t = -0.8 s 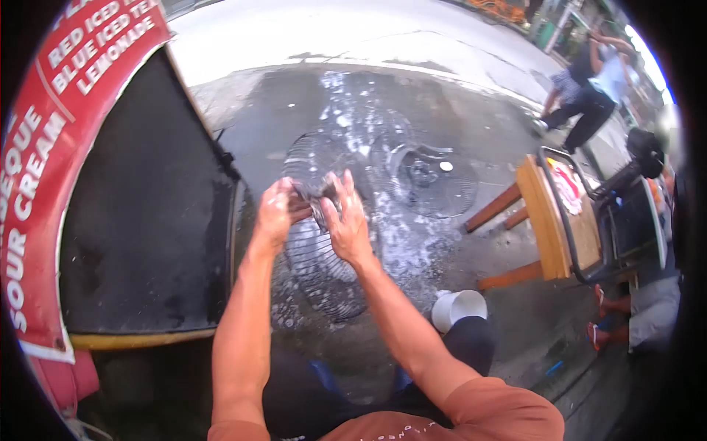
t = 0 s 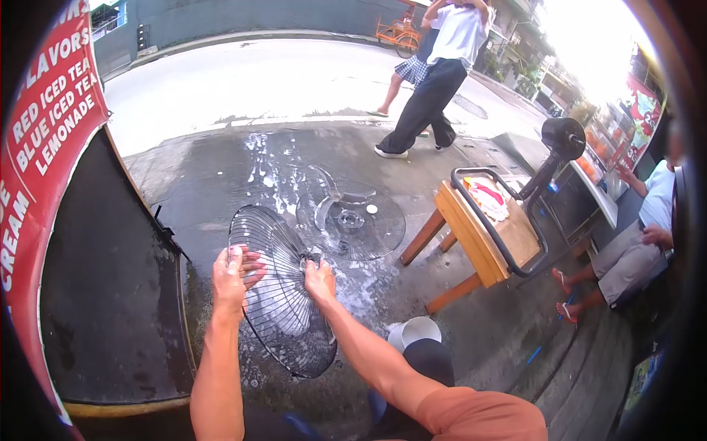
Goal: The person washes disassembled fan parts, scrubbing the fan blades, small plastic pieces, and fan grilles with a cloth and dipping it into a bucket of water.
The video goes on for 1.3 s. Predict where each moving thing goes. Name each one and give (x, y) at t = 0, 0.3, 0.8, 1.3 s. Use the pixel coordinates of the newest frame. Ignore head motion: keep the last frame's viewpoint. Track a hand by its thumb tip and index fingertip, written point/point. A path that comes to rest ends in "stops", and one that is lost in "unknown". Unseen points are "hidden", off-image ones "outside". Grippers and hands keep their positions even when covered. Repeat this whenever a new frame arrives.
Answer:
black wire fan grille: (283, 292) (275, 294) (262, 295) (263, 296)
dark scrubbing cloth: (310, 260) (261, 255) (281, 268) (277, 272)
left hand: (235, 245)/(247, 249) (218, 242)/(238, 252) (196, 248)/(229, 260) (205, 254)/(217, 270)
right hand: (310, 260)/(318, 263) (263, 261)/(269, 246) (277, 284)/(281, 261) (277, 280)/(277, 267)

